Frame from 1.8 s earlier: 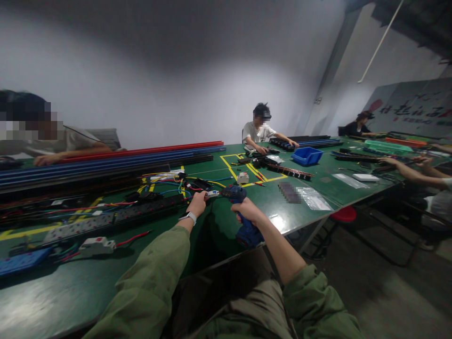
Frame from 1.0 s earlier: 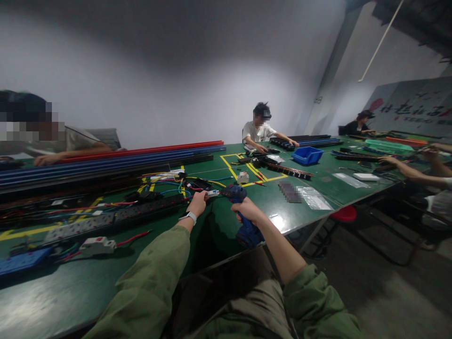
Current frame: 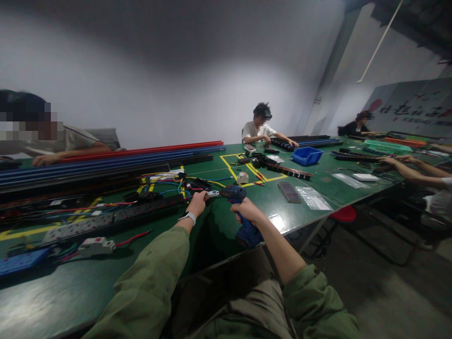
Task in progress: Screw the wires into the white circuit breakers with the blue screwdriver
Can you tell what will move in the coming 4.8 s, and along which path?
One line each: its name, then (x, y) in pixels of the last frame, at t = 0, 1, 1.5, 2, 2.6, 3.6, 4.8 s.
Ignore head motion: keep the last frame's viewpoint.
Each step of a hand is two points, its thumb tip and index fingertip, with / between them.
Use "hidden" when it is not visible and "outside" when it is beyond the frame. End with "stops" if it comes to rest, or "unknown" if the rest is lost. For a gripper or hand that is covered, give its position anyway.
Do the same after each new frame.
blue cordless drill screwdriver: (240, 209) (251, 201) (251, 203) (251, 203) (251, 200) (246, 206) (244, 207)
right hand: (232, 209)/(234, 207) (242, 200)/(242, 199) (271, 204)/(270, 190) (286, 196)/(287, 189) (255, 213)/(253, 192) (234, 205)/(236, 202) (234, 206)/(234, 204)

